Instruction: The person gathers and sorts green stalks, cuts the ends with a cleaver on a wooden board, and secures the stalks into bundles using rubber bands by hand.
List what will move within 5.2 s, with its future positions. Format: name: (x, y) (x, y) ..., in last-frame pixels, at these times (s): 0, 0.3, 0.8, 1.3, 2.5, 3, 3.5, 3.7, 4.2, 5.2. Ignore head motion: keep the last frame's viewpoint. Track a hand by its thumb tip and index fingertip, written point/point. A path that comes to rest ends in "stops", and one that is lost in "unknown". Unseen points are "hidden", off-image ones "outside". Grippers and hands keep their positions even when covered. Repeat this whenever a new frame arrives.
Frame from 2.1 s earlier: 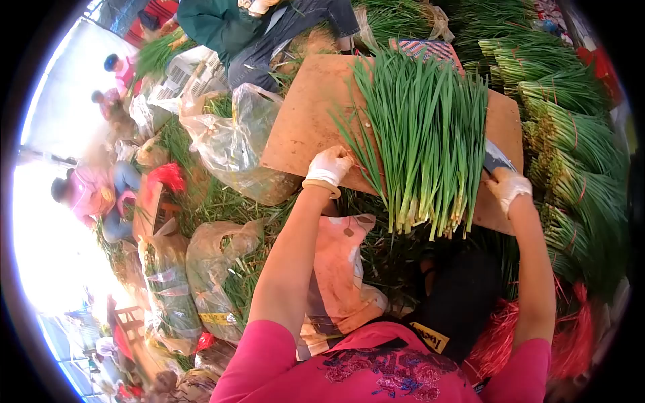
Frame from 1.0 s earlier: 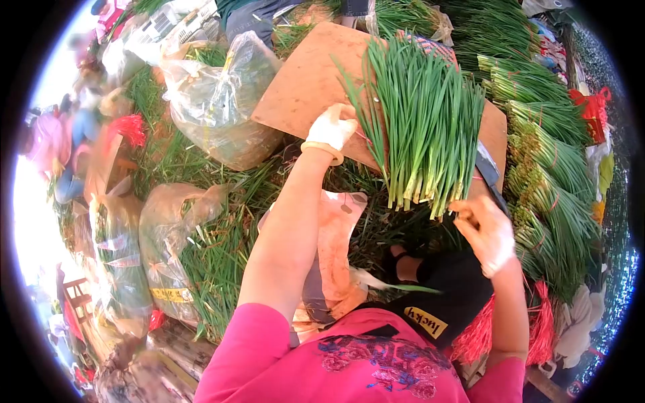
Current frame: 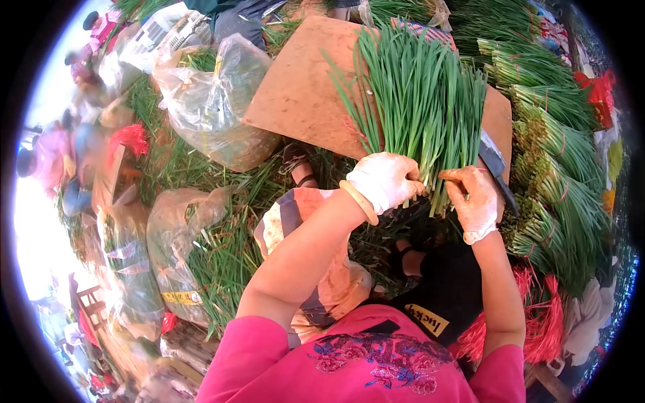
bunch of green stalks: (419, 106) (422, 106) (420, 107) (420, 107) (420, 109) (421, 112) (417, 108) (420, 113) (431, 115) (425, 116)
single long green leaf: hidden hidden hidden hidden hidden hidden (403, 141) (501, 153) (480, 304) hidden
left hand: (420, 187)/(409, 180) (428, 188)/(421, 187) (400, 165)/(387, 120) (404, 157)/(392, 124) (419, 139)/(420, 130) (408, 137)/(415, 129) (410, 138)/(405, 135) (418, 152)/(403, 144) (414, 157)/(402, 131) unknown
right hand: (450, 184)/(448, 176) (433, 191)/(439, 177) (423, 177)/(429, 176) (418, 170)/(419, 165) (439, 165)/(436, 173) (447, 186)/(447, 188) (419, 181)/(414, 177) (552, 233)/(552, 228) (536, 337)/(541, 333) outside

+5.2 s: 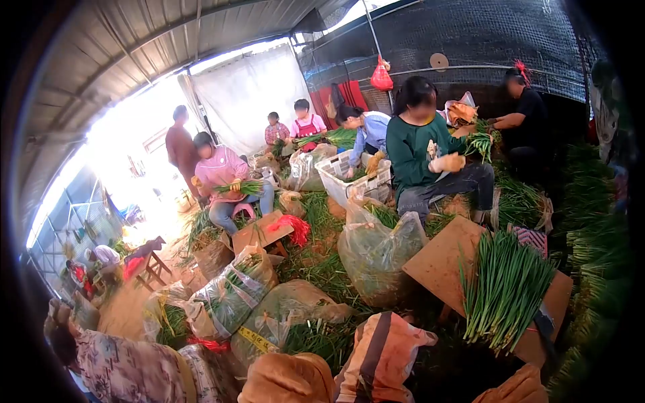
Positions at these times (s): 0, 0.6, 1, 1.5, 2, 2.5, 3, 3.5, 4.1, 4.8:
left hand: outside outside outside outside/(407, 402) outside (467, 325)/(467, 320) (450, 289)/(448, 284) (456, 289)/(454, 289) (471, 299)/(468, 297) (467, 300)/(471, 296)
right hand: (492, 378)/(492, 374) (479, 384)/(478, 377) (479, 382)/(478, 375) (488, 378)/(486, 370) (515, 379)/(515, 369) (545, 337)/(543, 333) (534, 319)/(533, 313) (530, 339)/(530, 332) (522, 336)/(522, 329) (528, 326)/(530, 321)

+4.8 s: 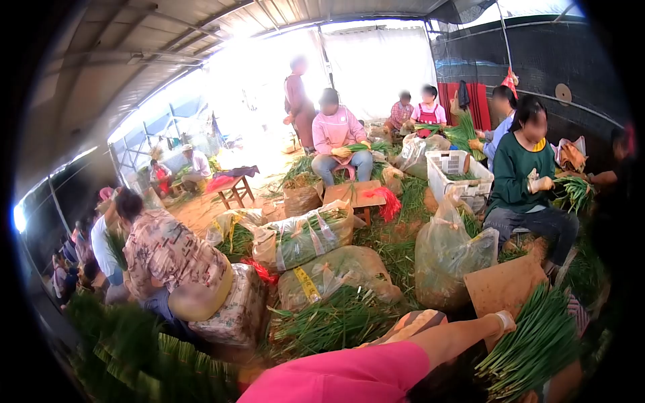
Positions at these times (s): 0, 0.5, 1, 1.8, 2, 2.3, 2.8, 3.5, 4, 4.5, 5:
left hand: (499, 333)/(504, 332) (462, 301)/(462, 304) (368, 294)/(385, 295) (290, 163)/(268, 148) (286, 163)/(268, 146) (292, 169)/(277, 151) (357, 212)/(353, 199) (403, 339)/(418, 328) (409, 344)/(424, 333) (403, 348)/(418, 335) (409, 345)/(420, 332)
right hand: (526, 392)/(531, 389) outside/(526, 396) (410, 279)/(420, 260) (387, 261)/(397, 246) (409, 270)/(419, 256) (458, 296)/(469, 284) (506, 356)/(518, 351) (513, 391)/(525, 387) (531, 391)/(532, 391) (530, 392)/(533, 391) (519, 400)/(531, 394)

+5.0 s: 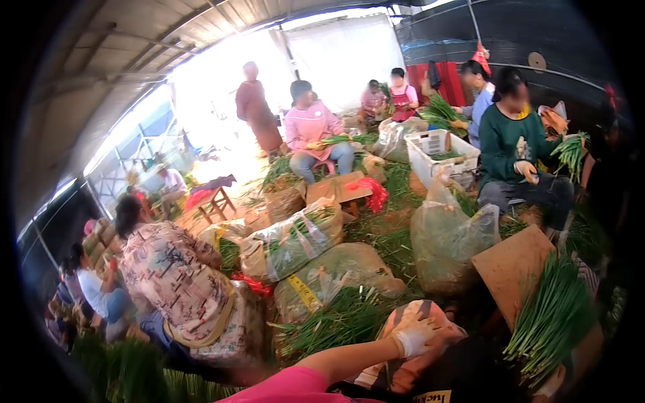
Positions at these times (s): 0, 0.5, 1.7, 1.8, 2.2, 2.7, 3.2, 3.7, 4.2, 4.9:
bunch of green stalks: (552, 314) (552, 314) (556, 317) (553, 296) (553, 313) (554, 330) (558, 326) stops
left hand: (430, 346)/(439, 330) (345, 164)/(344, 160) (554, 303)/(554, 303) (541, 310)/(545, 304) (553, 320)/(551, 321) (540, 327)/(539, 326) (546, 318)/(547, 321) (548, 317)/(547, 318) (545, 318)/(546, 318) (544, 321)/(545, 321)
right hand: (546, 373)/(557, 365) (554, 370)/(556, 367) (567, 329)/(566, 331) (558, 308)/(559, 306) (565, 341)/(562, 344) (563, 361)/(560, 360) (561, 368)/(557, 366) (559, 376)/(559, 371) (579, 339)/(588, 322) (560, 315)/(557, 304)

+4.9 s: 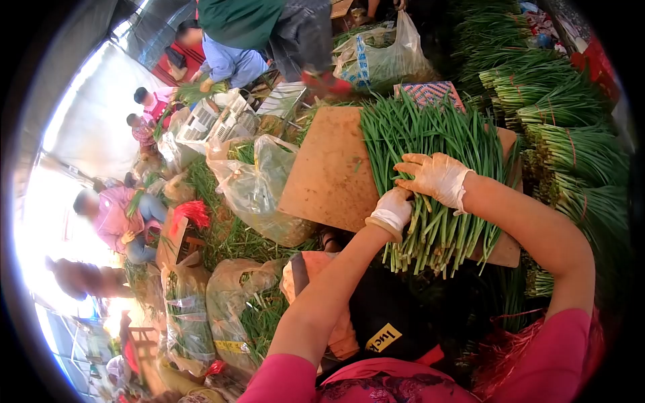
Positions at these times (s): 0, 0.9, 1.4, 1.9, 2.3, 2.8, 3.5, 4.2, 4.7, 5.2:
left hand: (408, 200)/(411, 195) (351, 204)/(351, 201) (309, 241)/(305, 235) (319, 289)/(310, 275) (310, 290)/(301, 279) (305, 292)/(299, 281) stops
right hand: (421, 186)/(404, 179) (468, 234)/(445, 204) (512, 297)/(518, 276) (370, 336)/(353, 328) (354, 334)/(341, 326) (354, 331)/(343, 326) (353, 332)/(346, 327) (363, 339)/(355, 332) (360, 336)/(353, 331) (353, 337)/(352, 334)

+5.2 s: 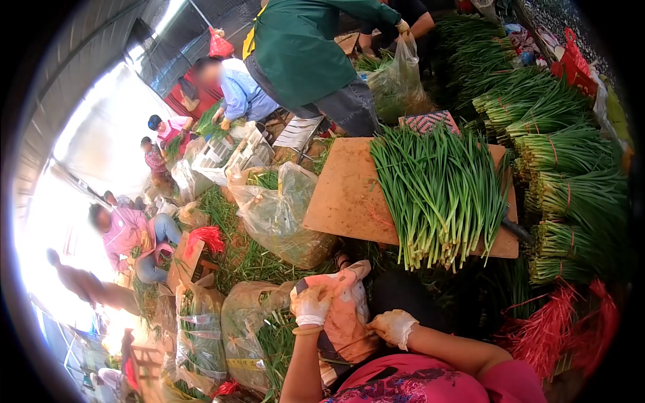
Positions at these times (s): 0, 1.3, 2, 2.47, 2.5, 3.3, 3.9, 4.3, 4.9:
left hand: (329, 294)/(323, 289) (369, 240)/(368, 238) (484, 205)/(489, 204) (484, 214)/(494, 218) (484, 215)/(494, 219) (489, 209)/(499, 202) (484, 224)/(487, 211) (479, 220)/(476, 220) (481, 212)/(477, 211)
right hand: (377, 332)/(375, 331) (495, 252)/(488, 243) (509, 243)/(511, 243) (495, 228)/(500, 232) (494, 228)/(499, 232) (481, 240)/(487, 235) (489, 227)/(492, 226) (487, 217)/(488, 218) (475, 220)/(474, 217)

